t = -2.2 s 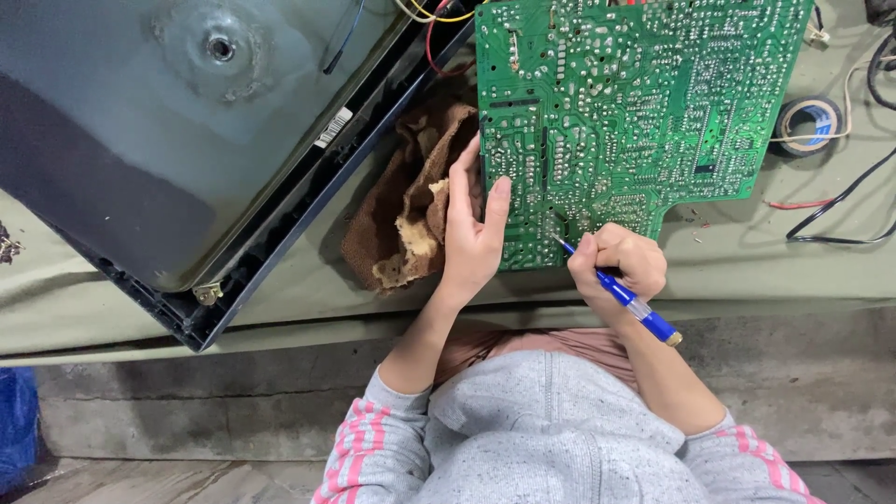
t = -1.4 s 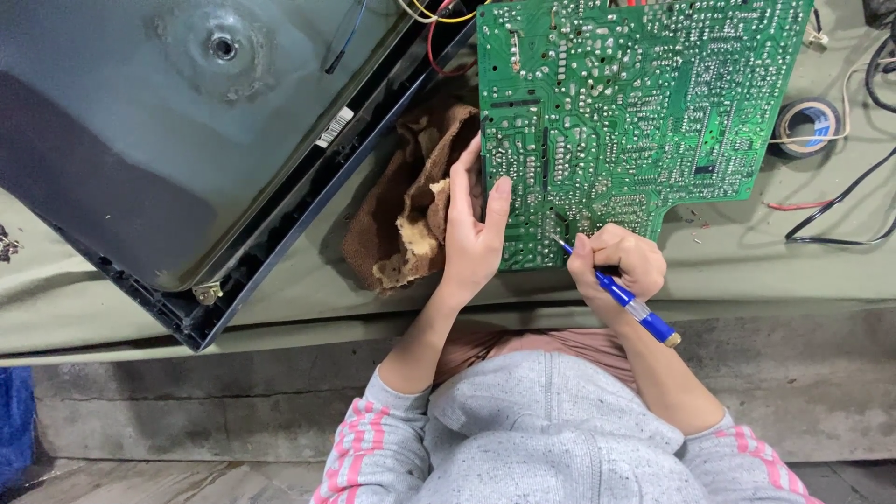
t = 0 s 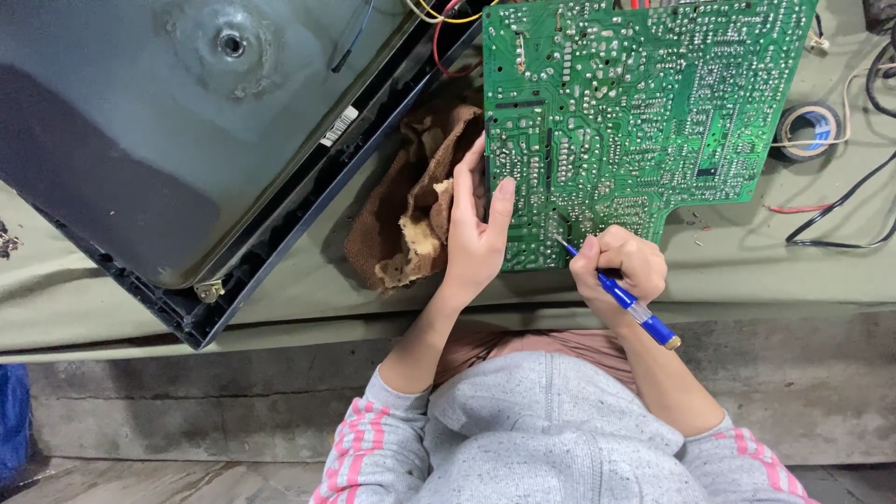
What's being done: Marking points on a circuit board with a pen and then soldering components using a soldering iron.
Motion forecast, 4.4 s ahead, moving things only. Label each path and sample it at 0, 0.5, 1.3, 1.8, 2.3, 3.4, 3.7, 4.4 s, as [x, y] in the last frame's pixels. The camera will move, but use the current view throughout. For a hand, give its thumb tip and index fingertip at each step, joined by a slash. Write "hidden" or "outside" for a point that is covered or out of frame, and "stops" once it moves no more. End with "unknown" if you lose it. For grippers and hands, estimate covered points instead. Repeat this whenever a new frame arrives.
right hand: [591, 234]/[601, 274] [586, 233]/[598, 271] [586, 234]/[597, 272] [574, 234]/[589, 268] [574, 238]/[590, 268] [569, 235]/[589, 265] [566, 235]/[587, 265] [575, 230]/[591, 267]

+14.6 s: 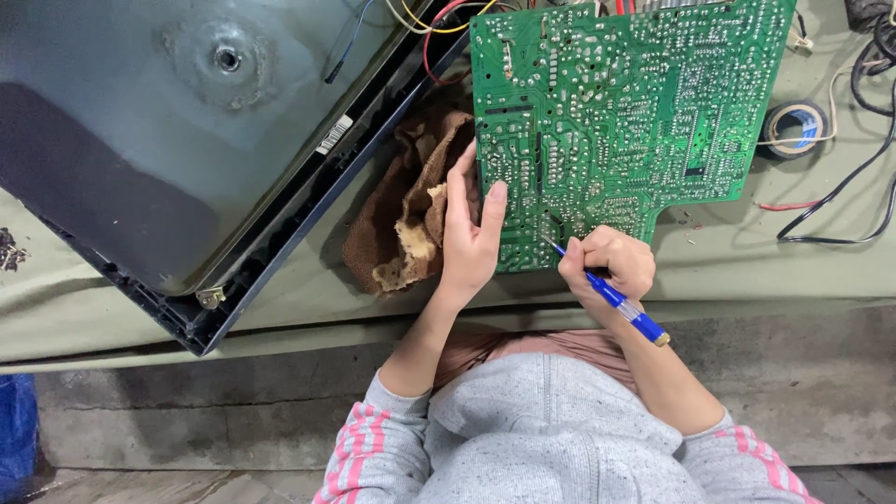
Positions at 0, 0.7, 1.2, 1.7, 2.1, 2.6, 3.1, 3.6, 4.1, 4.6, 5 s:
blue pen: [610, 294] [609, 293] [611, 289] [618, 286] [615, 288] [624, 302] [699, 297] [845, 156] hidden hidden hidden
left hand: [499, 190]/[475, 142] [499, 190]/[474, 142] [503, 190]/[477, 142] [505, 193]/[479, 145] [506, 194]/[480, 147] [521, 199]/[493, 149] [538, 196]/[511, 146] [526, 187]/[504, 135] [523, 193]/[515, 150] [503, 194]/[500, 151] [503, 196]/[496, 150]
right hand: [571, 237]/[588, 272] [573, 235]/[589, 274] [568, 234]/[586, 273] [569, 233]/[589, 271] [574, 234]/[597, 278] [582, 246]/[603, 285] [644, 240]/[634, 277] [811, 189]/[829, 178] [813, 228]/[800, 295] outside outside

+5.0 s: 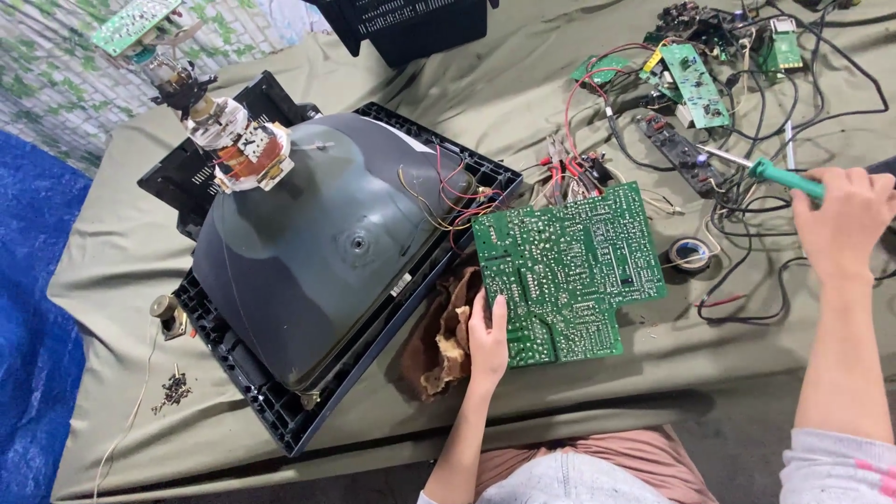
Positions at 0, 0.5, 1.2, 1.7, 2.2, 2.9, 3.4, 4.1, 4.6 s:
green-handled soldering iron: [770, 172] [706, 221] [583, 317] [562, 348] [594, 320] [574, 250] [570, 248] [568, 247] [575, 246]
left hand: [499, 299]/[496, 281] [502, 300]/[485, 282] [551, 336]/[526, 288] [553, 360]/[557, 336] [560, 356]/[514, 311] [554, 387]/[475, 305] [553, 374]/[469, 305] stops

